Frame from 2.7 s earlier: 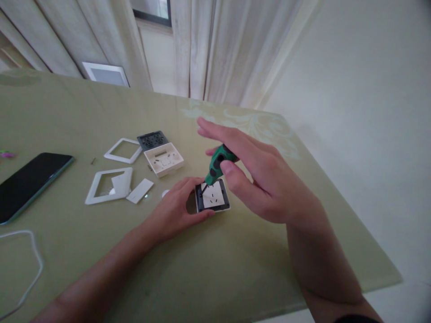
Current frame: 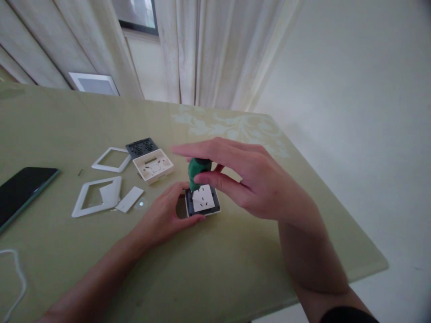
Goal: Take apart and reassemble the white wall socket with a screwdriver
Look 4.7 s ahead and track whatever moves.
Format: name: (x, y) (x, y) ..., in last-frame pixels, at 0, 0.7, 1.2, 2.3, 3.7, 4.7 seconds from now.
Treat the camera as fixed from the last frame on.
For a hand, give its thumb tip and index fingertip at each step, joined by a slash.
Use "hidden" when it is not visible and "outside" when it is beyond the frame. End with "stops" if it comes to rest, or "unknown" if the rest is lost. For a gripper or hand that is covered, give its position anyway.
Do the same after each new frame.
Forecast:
right hand: (200, 174)/(175, 159) (211, 169)/(173, 143) (185, 179)/(188, 158) (197, 168)/(175, 157) (187, 174)/(186, 159) (194, 173)/(165, 159)

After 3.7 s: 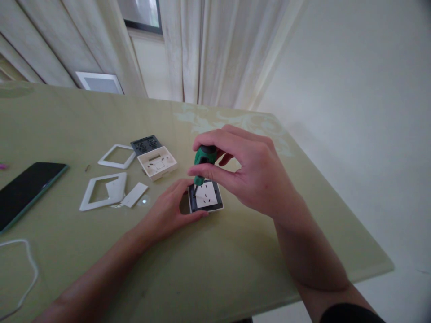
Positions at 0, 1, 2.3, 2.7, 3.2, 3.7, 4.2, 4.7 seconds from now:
green-handled screwdriver: (203, 164) (194, 168) (241, 147) (236, 173) (235, 176) (235, 177) (234, 176) (224, 182)
white wall socket with dark rim: (205, 196) (205, 196) (205, 204) (212, 217) (225, 238) stops
small metal screw: hidden hidden hidden hidden hidden (143, 170) (162, 173) (189, 176)
left hand: (204, 208)/(199, 186) (205, 209)/(199, 189) (208, 213)/(201, 185) (209, 224)/(210, 193) (137, 164)/(130, 160) (128, 170)/(131, 169) (142, 172)/(149, 173) (181, 180)/(185, 176)
right hand: (192, 168)/(191, 155) (199, 167)/(171, 154) (250, 125)/(263, 130) (240, 175)/(242, 170) (240, 179)/(237, 170) (240, 180)/(238, 170) (240, 180)/(237, 171) (228, 186)/(228, 177)

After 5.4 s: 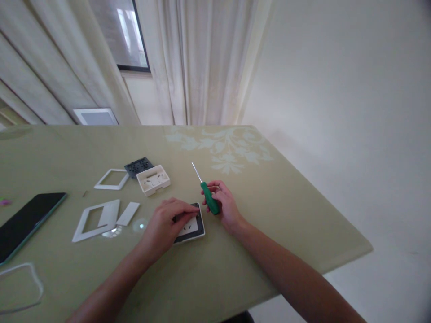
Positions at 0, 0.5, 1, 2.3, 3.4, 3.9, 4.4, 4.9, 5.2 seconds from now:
left hand: (195, 211)/(199, 213) (196, 215)/(201, 216) (197, 216)/(199, 217) (206, 242)/(206, 224) (202, 227)/(203, 215) (202, 226)/(205, 214) (200, 223)/(201, 222) (198, 220)/(195, 224) (197, 219)/(194, 223)

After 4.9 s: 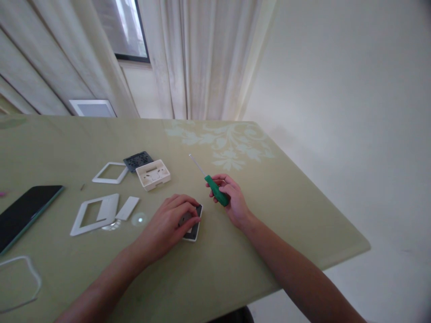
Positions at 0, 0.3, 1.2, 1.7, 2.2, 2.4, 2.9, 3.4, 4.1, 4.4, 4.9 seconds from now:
green-handled screwdriver: (211, 184) (211, 183) (212, 183) (221, 168) (206, 167) stops
white wall socket with dark rim: (188, 222) (188, 221) (189, 216) (191, 209) stops
left hand: (198, 215)/(196, 219) (198, 214)/(195, 218) (203, 235)/(203, 215) (200, 220)/(201, 202) (198, 219)/(197, 192) (198, 218)/(197, 194) stops
right hand: (218, 188)/(213, 180) (218, 188)/(213, 180) (218, 188)/(213, 180) (222, 170)/(225, 161) (198, 157)/(202, 157) (200, 156)/(203, 156) (199, 157)/(202, 157) stops

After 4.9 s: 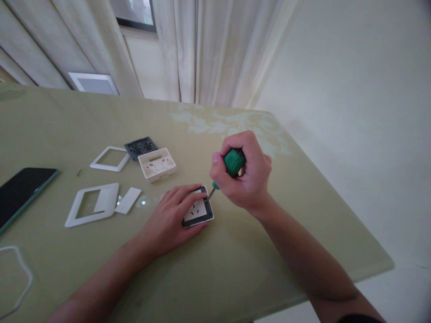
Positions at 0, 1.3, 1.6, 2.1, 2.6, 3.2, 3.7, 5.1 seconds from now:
green-handled screwdriver: (227, 170) (217, 171) (217, 179) (216, 176) (219, 176) (220, 173) (221, 178) (212, 176)
right hand: (217, 157)/(221, 158) (212, 169)/(203, 158) (207, 183)/(195, 162) (211, 179)/(196, 156) (215, 176)/(198, 150) (211, 180)/(197, 146) (211, 175)/(201, 150) (217, 177)/(188, 160)

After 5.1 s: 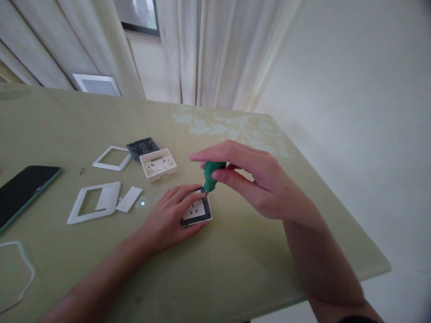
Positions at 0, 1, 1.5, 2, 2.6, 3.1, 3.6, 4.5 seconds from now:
green-handled screwdriver: (211, 175) (215, 174) (211, 173) (208, 172) (214, 169) (249, 141) (226, 176) (221, 177)
white wall socket with dark rim: (195, 208) (195, 208) (195, 208) (195, 207) (195, 208) (192, 206) (198, 203) (203, 199)
wide white socket cover frame: (94, 203) (94, 203) (94, 203) (94, 203) (94, 203) (94, 203) (94, 203) (124, 205)
left hand: (203, 219)/(205, 197) (202, 219)/(205, 196) (202, 219)/(205, 196) (203, 219)/(205, 196) (203, 219)/(205, 195) (196, 223)/(198, 190) (201, 215)/(200, 184) (160, 190)/(158, 187)
right hand: (217, 176)/(189, 159) (215, 181)/(197, 149) (213, 177)/(196, 147) (210, 172)/(191, 149) (203, 171)/(208, 152) (272, 135)/(294, 136) (219, 179)/(211, 174) (207, 185)/(209, 183)

